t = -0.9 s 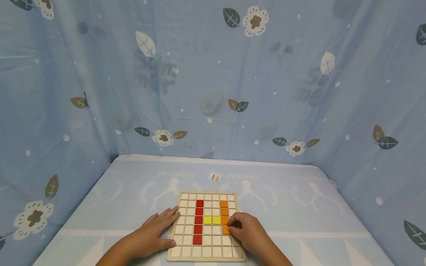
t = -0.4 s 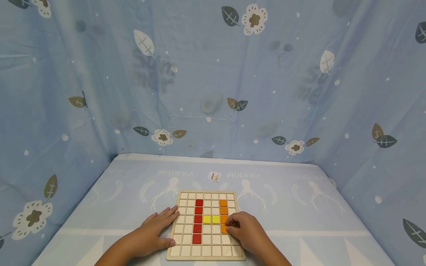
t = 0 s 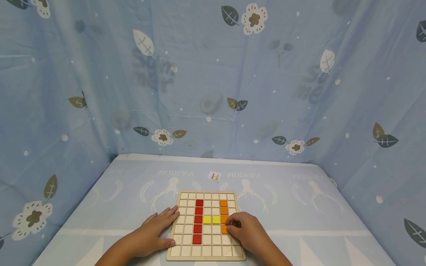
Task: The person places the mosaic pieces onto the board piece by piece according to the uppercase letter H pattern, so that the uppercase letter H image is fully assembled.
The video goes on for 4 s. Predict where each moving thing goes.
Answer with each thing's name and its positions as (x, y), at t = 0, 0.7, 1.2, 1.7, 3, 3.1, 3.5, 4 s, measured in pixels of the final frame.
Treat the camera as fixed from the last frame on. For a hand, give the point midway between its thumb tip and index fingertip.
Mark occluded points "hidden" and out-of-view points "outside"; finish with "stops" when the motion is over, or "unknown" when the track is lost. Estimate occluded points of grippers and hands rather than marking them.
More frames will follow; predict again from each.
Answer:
orange square mosaic tile: hidden (248, 228) (248, 228) (248, 228) (226, 239) stops
right hand: (224, 228) (247, 223) (248, 228) (248, 228) (225, 240) stops

